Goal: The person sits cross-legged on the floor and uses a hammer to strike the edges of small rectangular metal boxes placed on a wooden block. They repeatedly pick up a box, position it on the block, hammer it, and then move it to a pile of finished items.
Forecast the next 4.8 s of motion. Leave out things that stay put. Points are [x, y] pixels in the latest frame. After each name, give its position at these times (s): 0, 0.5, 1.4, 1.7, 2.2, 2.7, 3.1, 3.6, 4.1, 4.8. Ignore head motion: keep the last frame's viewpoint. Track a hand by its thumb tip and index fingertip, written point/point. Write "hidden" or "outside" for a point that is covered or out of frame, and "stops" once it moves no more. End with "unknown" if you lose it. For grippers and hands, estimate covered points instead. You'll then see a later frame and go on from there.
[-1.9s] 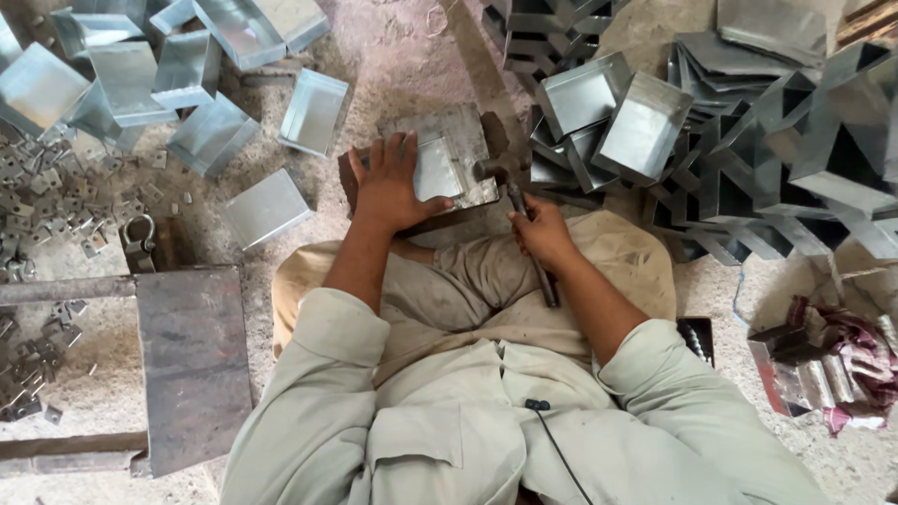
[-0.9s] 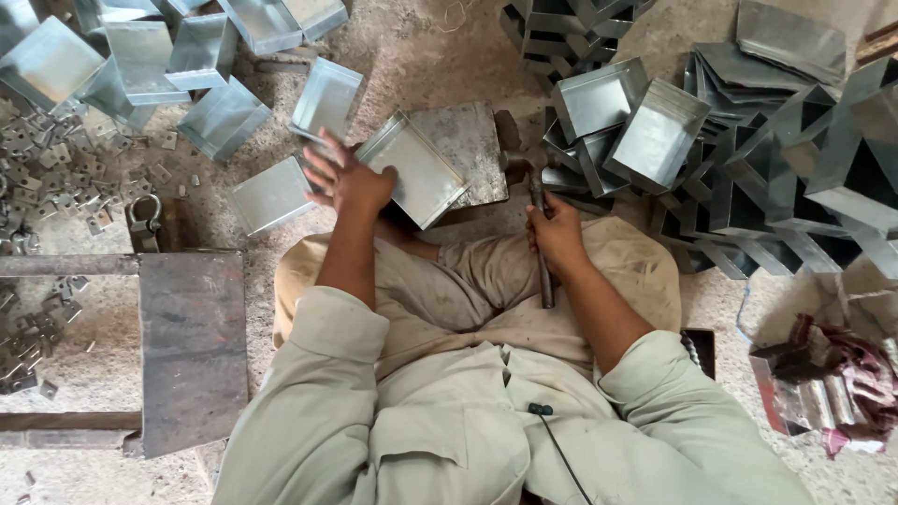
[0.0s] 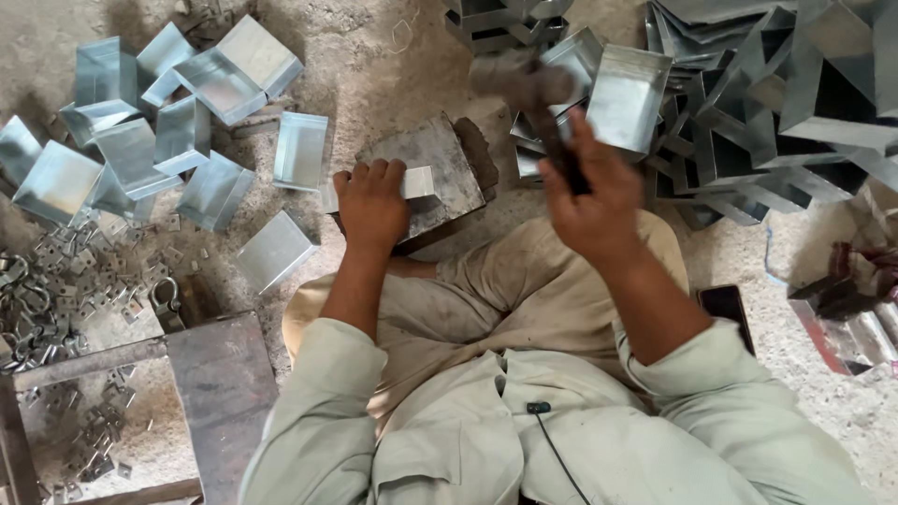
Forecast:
hammer: [550, 129] [478, 161] [809, 73] [487, 131] [442, 136] [466, 152] [668, 87] [506, 175] [518, 200] [519, 195]
rectangular metal box: [382, 192] [396, 185] [457, 176] [472, 165] [477, 154] [466, 154] [406, 182] [403, 178] [408, 189] [413, 179]
left hand: [394, 181]/[399, 170] [405, 174]/[408, 166] [428, 177]/[417, 157] [439, 166]/[426, 155] [442, 164]/[426, 146] [434, 159]/[420, 139] [420, 172]/[431, 166] [414, 168]/[424, 161] [396, 167]/[404, 149] [427, 221]/[395, 145]
right hand: [545, 166]/[576, 116] [486, 183]/[475, 144] [727, 125]/[776, 91] [473, 157]/[484, 150] [449, 172]/[434, 143] [472, 177]/[470, 134] [611, 154]/[672, 89] [502, 189]/[509, 154] [506, 199]/[507, 201] [506, 190]/[505, 190]

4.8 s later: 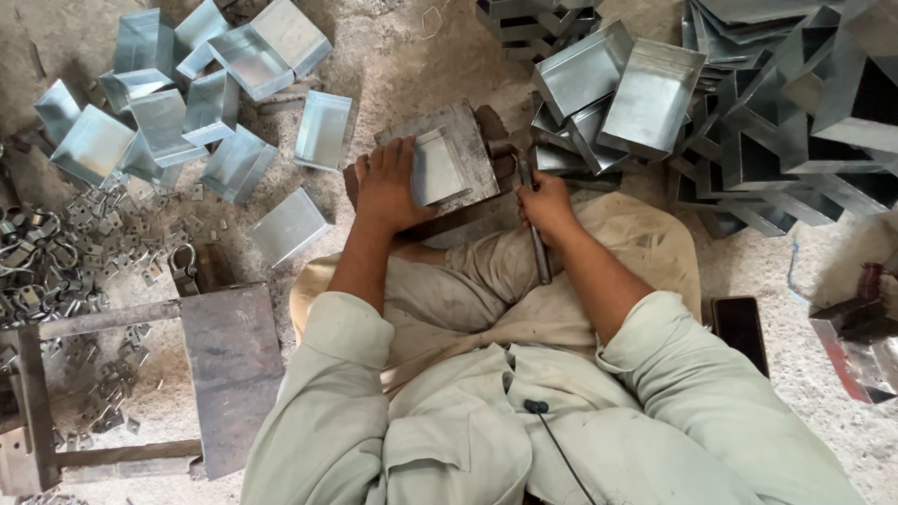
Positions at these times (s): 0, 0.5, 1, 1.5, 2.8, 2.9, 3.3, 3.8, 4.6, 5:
hammer: [529, 194] [515, 177] [480, 199] [477, 201] [477, 180] [472, 196] [519, 207] [495, 209] [498, 211] [492, 205]
rectangular metal box: [424, 171] [423, 154] [451, 134] [453, 135] [439, 164] [441, 164] [436, 164] [322, 115] [142, 128] [142, 128]
rectangular metal box: [652, 97] [652, 97] [652, 97] [652, 97] [652, 97] [652, 97] [652, 97] [652, 97] [597, 123] [401, 175]
left hand: [435, 213]/[408, 136] [446, 203]/[374, 138] [460, 191]/[385, 124] [459, 194]/[389, 125] [439, 211]/[399, 139] [438, 214]/[401, 140] [433, 213]/[394, 141] [314, 172]/[267, 103] [415, 164]/[426, 166] [383, 179]/[347, 164]
right hand: [517, 188]/[515, 188] [515, 199]/[530, 156] [512, 216]/[519, 178] [509, 215]/[515, 166] [497, 214]/[491, 165] [496, 214]/[483, 172] [518, 204]/[522, 180] [506, 218]/[509, 187] [598, 162]/[590, 151] [491, 216]/[503, 170]

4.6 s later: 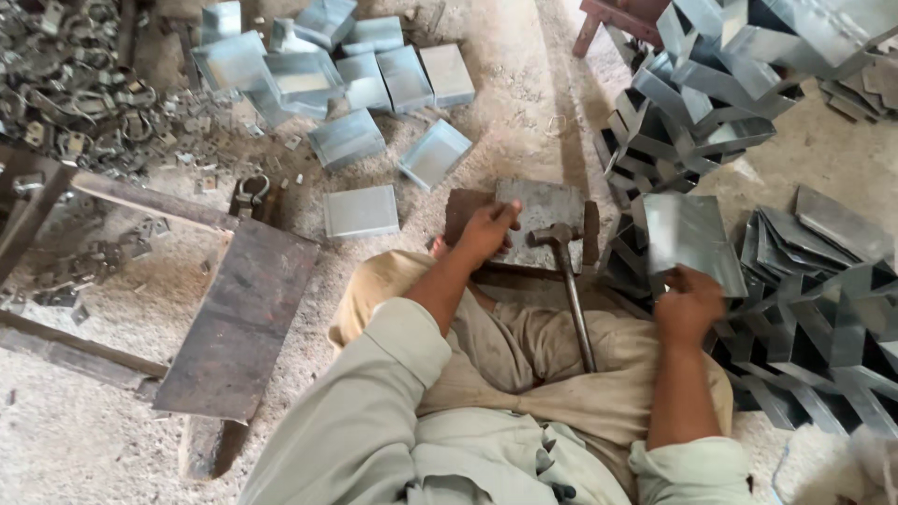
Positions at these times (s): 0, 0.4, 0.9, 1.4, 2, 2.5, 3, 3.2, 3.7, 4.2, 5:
hammer: [568, 276] [565, 269] [674, 217] [606, 224] [615, 227] [670, 227] [632, 168] [612, 165] [732, 196] [635, 228] [610, 255]
rectangular metal box: [692, 244] [511, 207] [523, 195] [529, 203] [533, 199] [577, 199] [580, 204] [575, 204] [565, 192] [565, 201] [544, 217]
left hand: [521, 205]/[521, 212] [483, 203]/[457, 177] [516, 192]/[521, 180] [517, 199]/[525, 192] [522, 196]/[527, 188] [525, 195]/[533, 176] [542, 202]/[538, 184] [542, 203]/[541, 188] [531, 200]/[552, 179] [535, 194]/[546, 189] [518, 195]/[526, 171]
right hand: [671, 276]/[668, 264] [561, 277]/[591, 245] [647, 251]/[687, 230] [617, 245]/[635, 215] [608, 247]/[622, 221] [658, 256]/[690, 226] [635, 202]/[654, 174] [608, 201]/[622, 166] [693, 227]/[750, 195] [642, 239]/[666, 214] [603, 260]/[614, 247]

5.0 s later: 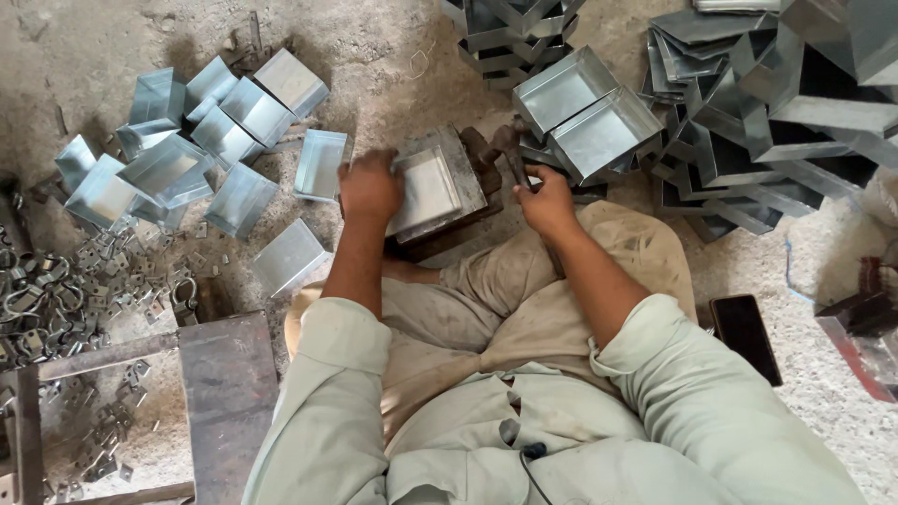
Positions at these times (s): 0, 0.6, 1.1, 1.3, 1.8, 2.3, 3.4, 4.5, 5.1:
hammer: [522, 177] [521, 164] [762, 124] [512, 188] [803, 162] [515, 171] [538, 196] [528, 126] [519, 183]
rectangular metal box: [417, 191] [422, 173] [419, 159] [416, 161] [399, 214] [401, 227] [411, 210] [410, 184] [409, 189]
left hand: [400, 177]/[396, 150] [440, 226]/[382, 144] [455, 206]/[379, 138] [454, 207]/[377, 137] [404, 190]/[409, 206] [411, 216]/[368, 172] [387, 196]/[394, 182] [413, 180]/[418, 167] [410, 186]/[412, 169]
right hand: [516, 186]/[522, 168] [512, 181]/[520, 158] [645, 163]/[654, 146] [508, 211]/[517, 185] [678, 182]/[728, 153] [500, 192]/[506, 170] [521, 198]/[528, 189] [519, 160]/[528, 125] [513, 208]/[518, 180]

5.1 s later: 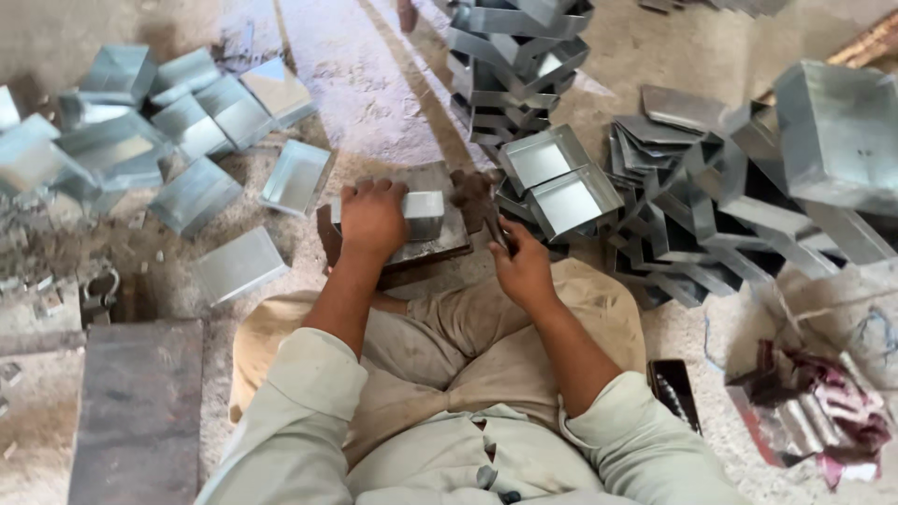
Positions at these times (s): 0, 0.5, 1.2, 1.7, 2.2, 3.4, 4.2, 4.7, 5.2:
hammer: [494, 224] [512, 231] [612, 178] [541, 228] [488, 225] [474, 251] [474, 251] [473, 241] [607, 156]
rectangular metal box: [394, 213] [416, 215] [429, 186] [422, 217] [390, 243] [213, 94] [180, 56] [157, 29] [157, 29]
rectangular metal box: [574, 202] [574, 202] [574, 202] [574, 202] [574, 202] [587, 198] [502, 209] [372, 202] [397, 206]
left hand: [395, 210]/[400, 194] [435, 250]/[395, 184] [446, 239]/[387, 161] [429, 248]/[386, 171] [403, 219]/[377, 208] [237, 136]/[200, 71] [369, 198]/[405, 212] [347, 201]/[338, 183] [401, 206]/[404, 198]
right hand: [492, 247]/[500, 221] [505, 245]/[514, 223] [578, 225]/[603, 201] [534, 257]/[561, 226] [499, 246]/[509, 219] [554, 210]/[570, 193] [525, 225]/[528, 211] [471, 257]/[474, 235] [581, 193]/[605, 165]

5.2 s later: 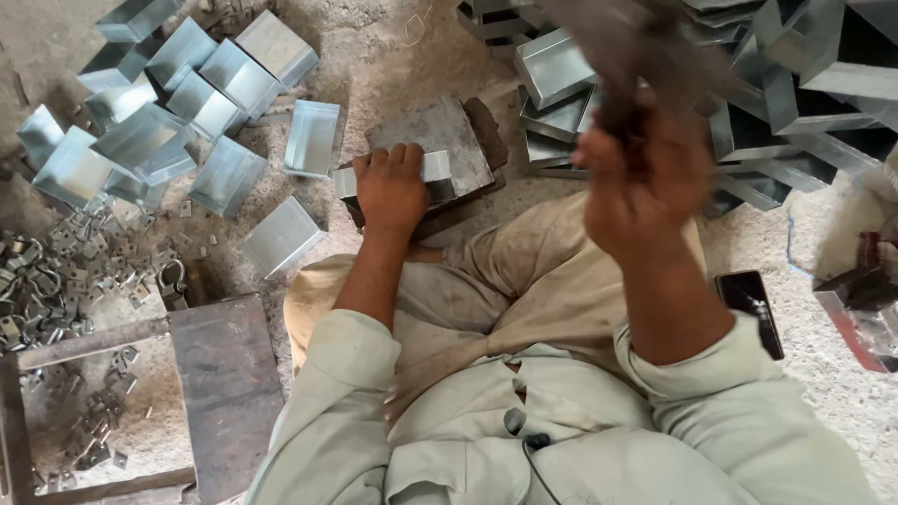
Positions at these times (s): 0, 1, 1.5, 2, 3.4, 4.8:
hammer: [629, 84] [523, 149] [738, 87] [461, 81] [517, 145] [777, 179]
rectangular metal box: [396, 177] [416, 174] [474, 148] [477, 144] [419, 164] [407, 138]
left hand: [412, 169]/[413, 160] [420, 174]/[418, 148] [436, 158]/[423, 138] [438, 156]/[426, 137] [405, 147]/[412, 132] [448, 188]/[358, 117]
right hand: [591, 142]/[617, 102] [522, 173]/[528, 133] [652, 98]/[637, 89] [445, 144]/[437, 84] [514, 167]/[517, 136] [633, 198]/[660, 160]

